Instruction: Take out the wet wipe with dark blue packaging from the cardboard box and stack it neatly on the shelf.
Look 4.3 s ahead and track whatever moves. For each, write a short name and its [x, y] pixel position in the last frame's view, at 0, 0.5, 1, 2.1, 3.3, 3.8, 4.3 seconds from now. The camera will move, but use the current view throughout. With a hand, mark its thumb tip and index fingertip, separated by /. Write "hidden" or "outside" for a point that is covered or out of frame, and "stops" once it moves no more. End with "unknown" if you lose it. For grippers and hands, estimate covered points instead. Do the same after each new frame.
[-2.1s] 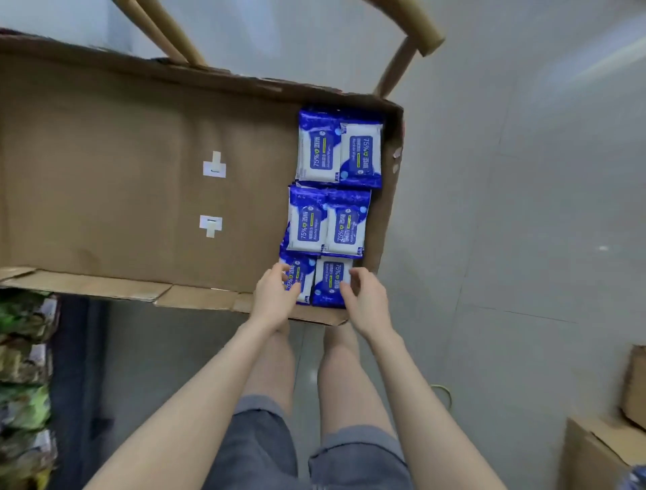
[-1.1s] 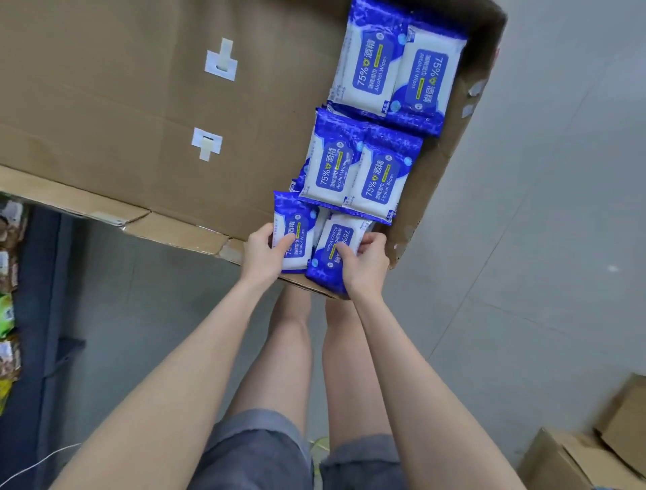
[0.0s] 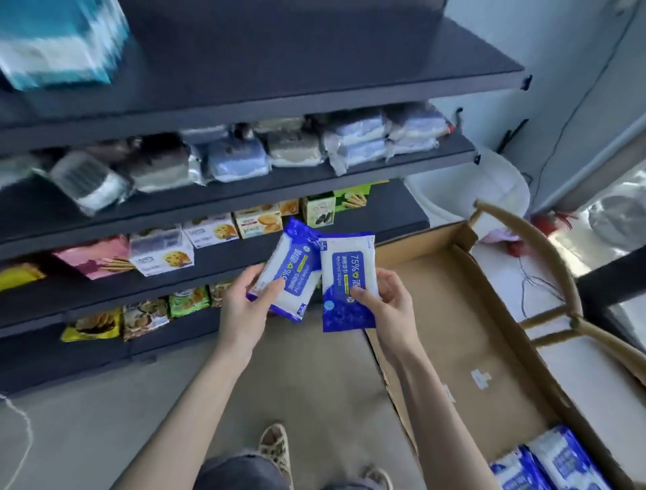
dark blue wet wipe pack: [292, 270] [170, 61] outside outside stops
dark blue wet wipe pack: [348, 282] [236, 64] outside [176, 0] [180, 20] stops
left hand: [282, 278]/[276, 264] [154, 71]/[143, 48] outside outside outside [242, 167]/[252, 156] [364, 332]/[380, 312]
right hand: [352, 289]/[363, 273] [244, 66]/[246, 46] outside [193, 6]/outside outside [279, 177]/[290, 161] [400, 383]/[422, 371]

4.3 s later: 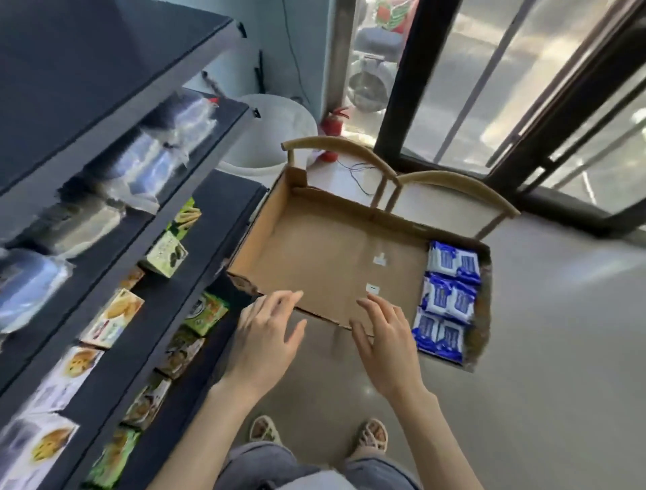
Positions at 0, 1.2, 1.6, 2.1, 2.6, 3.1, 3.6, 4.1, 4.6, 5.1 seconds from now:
dark blue wet wipe pack: [426, 329] [426, 329] [426, 327] [424, 331] [419, 315] [352, 281] [104, 304] outside outside outside
dark blue wet wipe pack: [450, 339] [450, 339] [449, 337] [445, 343] [448, 329] [395, 269] [169, 254] outside outside outside
left hand: [302, 320]/[299, 294] [443, 313]/[437, 308] [430, 328]/[413, 320] [424, 329]/[417, 328] [417, 314]/[417, 310] [354, 285]/[346, 281] [121, 311]/[78, 311] outside outside outside
right hand: [352, 323]/[357, 302] [471, 313]/[469, 313] [447, 330]/[458, 326] [441, 335]/[460, 335] [448, 317]/[457, 317] [402, 273]/[398, 251] [181, 253]/[169, 237] outside outside outside

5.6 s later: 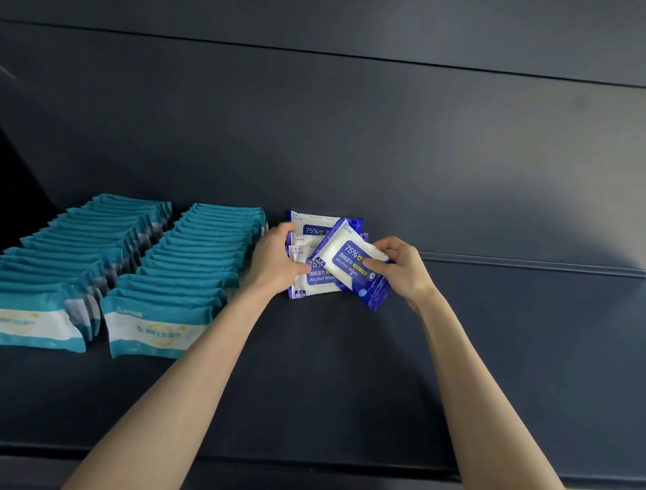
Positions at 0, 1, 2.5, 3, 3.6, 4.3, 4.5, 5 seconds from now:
dark blue wet wipe pack: [353, 264] [314, 263] [321, 246] [323, 245] [318, 247] stops
left hand: [309, 268]/[296, 225] [300, 254]/[300, 223] [303, 237]/[299, 211] [308, 214]/[305, 194] outside/[357, 445] unknown
right hand: [362, 258]/[371, 253] [321, 252]/[356, 216] [331, 253]/[350, 214] [352, 230]/[360, 209] outside/[431, 463] unknown

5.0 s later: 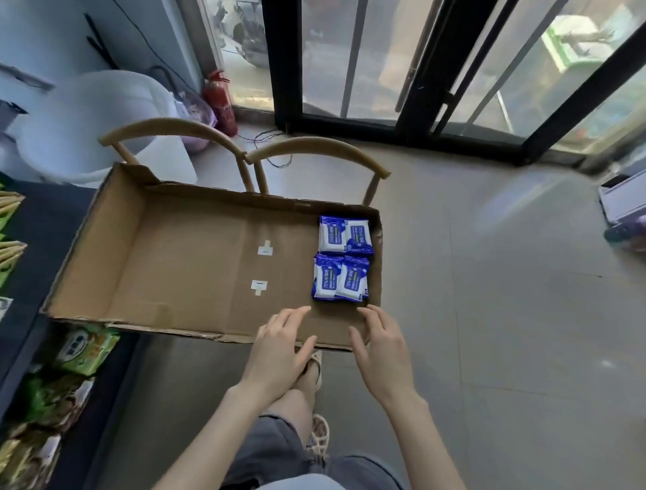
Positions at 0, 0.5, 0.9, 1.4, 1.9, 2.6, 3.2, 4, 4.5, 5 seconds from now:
dark blue wet wipe pack: [326, 278] [326, 278] [329, 276] [327, 281] [295, 268] outside outside hidden outside hidden
dark blue wet wipe pack: [352, 279] [352, 279] [354, 276] [352, 281] [334, 253] [17, 336] outside hidden hidden hidden
left hand: [314, 331]/[311, 301] [324, 267]/[320, 261] [330, 274]/[318, 271] [327, 279]/[320, 283] [290, 263]/[292, 263] outside outside unknown
right hand: [352, 328]/[358, 310] [353, 263]/[356, 260] [349, 273]/[363, 264] [351, 275]/[363, 269] [337, 247]/[342, 239] [43, 325]/[46, 317] outside outside outside unknown

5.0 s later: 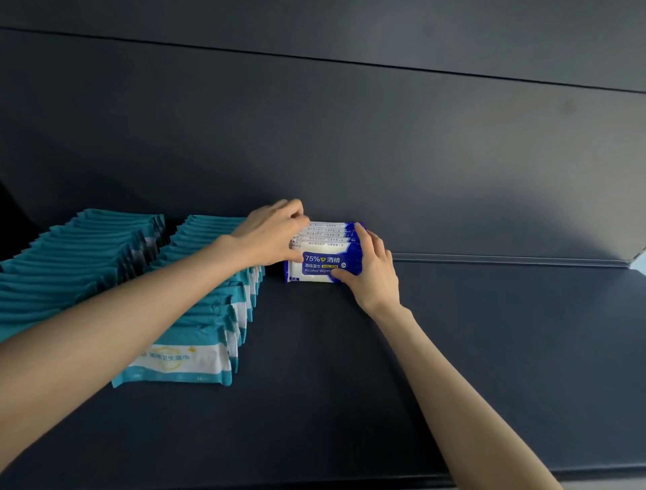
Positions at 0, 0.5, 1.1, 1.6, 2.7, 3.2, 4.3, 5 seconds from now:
left hand: [308, 254]/[307, 222] [305, 256]/[303, 228] outside/[504, 422] unknown
right hand: [333, 267]/[360, 220] [336, 270]/[361, 224] outside/[592, 468] unknown

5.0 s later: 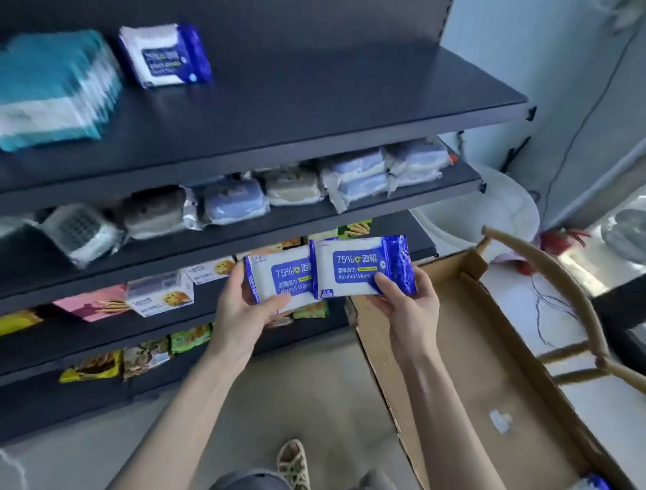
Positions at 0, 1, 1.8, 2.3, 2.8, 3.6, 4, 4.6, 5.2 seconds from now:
dark blue wet wipe pack: [285, 278] [163, 60] [162, 54] hidden hidden hidden hidden hidden hidden
dark blue wet wipe pack: [362, 267] [203, 40] [157, 53] [151, 53] [149, 49] [124, 17] hidden hidden hidden
left hand: [289, 294]/[271, 257] [147, 60]/[139, 40] [139, 54]/[133, 40] [140, 63]/[137, 26] [141, 63]/[139, 34] [267, 116]/[274, 108] [414, 390]/[430, 366] outside outside
right hand: [377, 275]/[391, 265] [222, 58]/[224, 45] [176, 65]/[196, 58] [176, 69]/[181, 22] [173, 66]/[181, 23] [324, 150]/[337, 135] [447, 436]/[468, 417] outside outside

